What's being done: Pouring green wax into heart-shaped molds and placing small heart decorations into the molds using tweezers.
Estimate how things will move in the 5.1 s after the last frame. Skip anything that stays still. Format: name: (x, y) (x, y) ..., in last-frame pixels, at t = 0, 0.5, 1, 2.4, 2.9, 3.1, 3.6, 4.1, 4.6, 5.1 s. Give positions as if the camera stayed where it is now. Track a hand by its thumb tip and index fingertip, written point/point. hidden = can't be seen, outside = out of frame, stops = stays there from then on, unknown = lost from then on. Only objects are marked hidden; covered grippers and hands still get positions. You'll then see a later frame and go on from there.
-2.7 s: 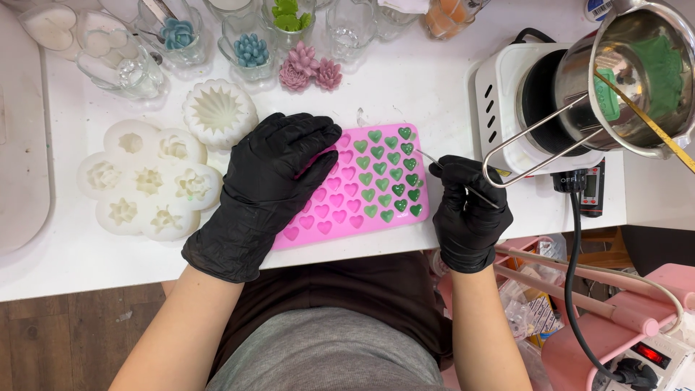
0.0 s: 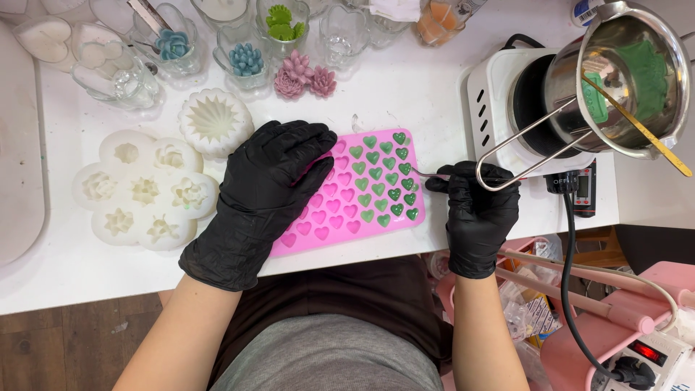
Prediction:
curved metal tweezers: (456, 177) (457, 177) (455, 180) (460, 191) (458, 181) (467, 185) (466, 188) (481, 210) (549, 195) (643, 175)
long gold spoon: (634, 123) (634, 123) (634, 123) (634, 123) (634, 123) (634, 123) (634, 123) (634, 123) (640, 120) (662, 98)
right hand: (456, 177)/(468, 169) (458, 177)/(469, 169) (453, 180)/(466, 170) (463, 193)/(459, 184) (462, 180)/(472, 171) (461, 183)/(469, 171) (462, 184)/(470, 179) (473, 208)/(473, 203) outside outside

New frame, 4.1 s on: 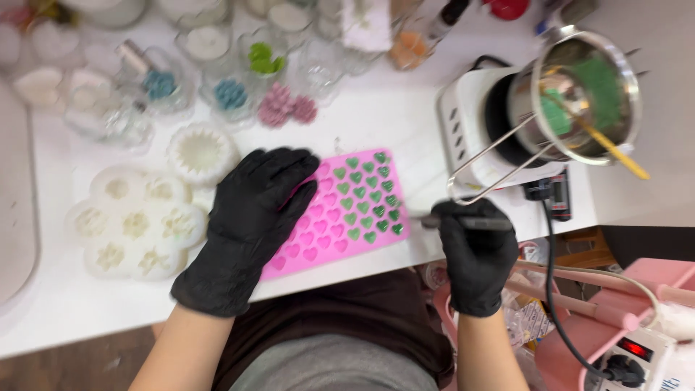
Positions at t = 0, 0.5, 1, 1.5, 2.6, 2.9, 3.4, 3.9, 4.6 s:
curved metal tweezers: (462, 222) (523, 204) (604, 181) outside outside outside outside outside outside
long gold spoon: (595, 135) (594, 131) (610, 110) (652, 128) (659, 129) (655, 131) (659, 131) (618, 112) (627, 122)
green wax block: (556, 113) (556, 113) (556, 113) (573, 117) (581, 117) (576, 120) (581, 118) (585, 122) (595, 122)
right hand: (454, 220)/(454, 215) (667, 188)/(689, 195) (658, 131)/(666, 131) outside/(685, 124) outside/(686, 127) outside/(688, 125) outside (670, 127)/(661, 112) (694, 126)/(668, 115)

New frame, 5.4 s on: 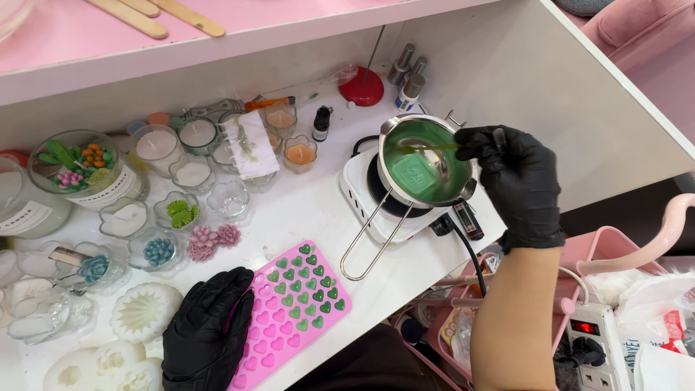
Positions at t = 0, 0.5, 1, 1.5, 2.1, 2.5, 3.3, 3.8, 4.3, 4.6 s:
curved metal tweezers: (500, 141) (524, 160) (453, 202) (381, 244) (360, 227) (356, 222) (367, 226) stops
long gold spoon: (443, 147) (469, 156) (422, 176) stops
green wax block: (414, 174) (392, 170) stops
left hand: (246, 304)/(245, 277) (244, 292)/(241, 273) (251, 290)/(244, 269) (247, 287)/(240, 264) (291, 226)/(291, 222) (296, 216)/(303, 212) (288, 222)/(309, 206) (274, 210)/(288, 194) (252, 207)/(275, 191) (250, 208)/(274, 191)
right hand: (482, 138)/(467, 136) (499, 153)/(496, 152) (459, 272)/(441, 260) (369, 247)/(368, 229) (347, 230)/(351, 219) (345, 224)/(344, 214) (354, 228)/(356, 215) (356, 226)/(358, 210) (354, 230)/(356, 215) (354, 231)/(356, 216)

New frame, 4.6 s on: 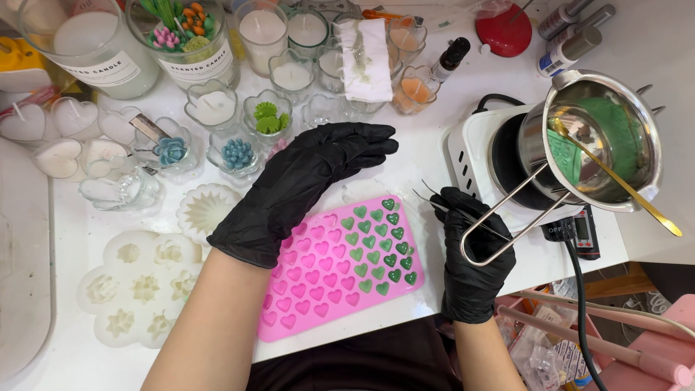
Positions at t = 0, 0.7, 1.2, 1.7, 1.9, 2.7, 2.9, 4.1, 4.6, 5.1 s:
left hand: (354, 144)/(382, 134) (338, 133)/(365, 125) (341, 132)/(367, 127) (349, 139)/(375, 134) (349, 142)/(375, 137) (353, 152)/(375, 145) (354, 156)/(376, 146) (346, 172)/(376, 148) (374, 176)/(385, 167) (378, 179)/(388, 172)
right hand: (451, 214)/(457, 197) (449, 216)/(459, 199) (466, 222)/(473, 198) (463, 220)/(473, 197) (462, 223)/(471, 199) (448, 217)/(468, 199) (450, 220)/(470, 200) (445, 220)/(466, 201) (451, 225)/(465, 202) (458, 221)/(467, 200)

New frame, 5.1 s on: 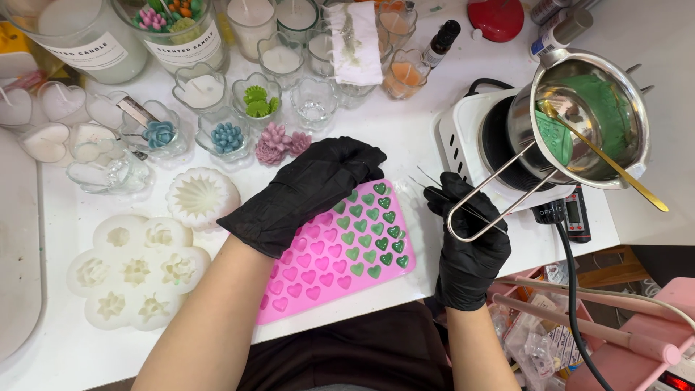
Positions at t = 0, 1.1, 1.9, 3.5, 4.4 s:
curved metal tweezers: (460, 204) outside outside outside hidden
long gold spoon: (605, 157) (610, 143) (629, 142) (616, 125) (602, 157)
right hand: (449, 206)/(458, 185) (661, 185)/(685, 179) outside/(668, 145) outside/(654, 124) (640, 262)/(608, 257)

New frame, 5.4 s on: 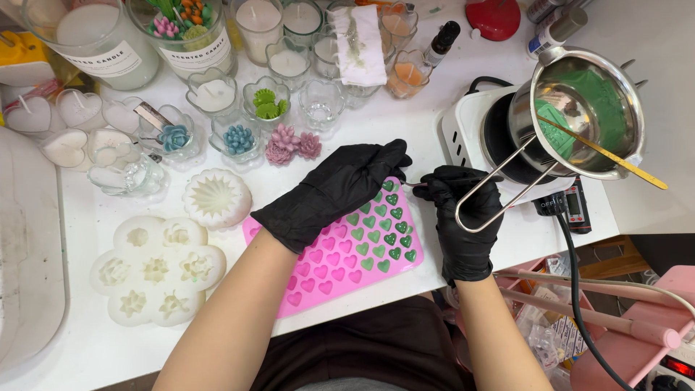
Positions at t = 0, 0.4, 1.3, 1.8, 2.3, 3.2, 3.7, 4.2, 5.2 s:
left hand: (393, 162)/(405, 154) (402, 151)/(405, 165) (395, 158)/(409, 147) (399, 156)/(408, 155) (409, 152)/(410, 163) (405, 155)/(415, 150) (407, 152)/(410, 160) stops

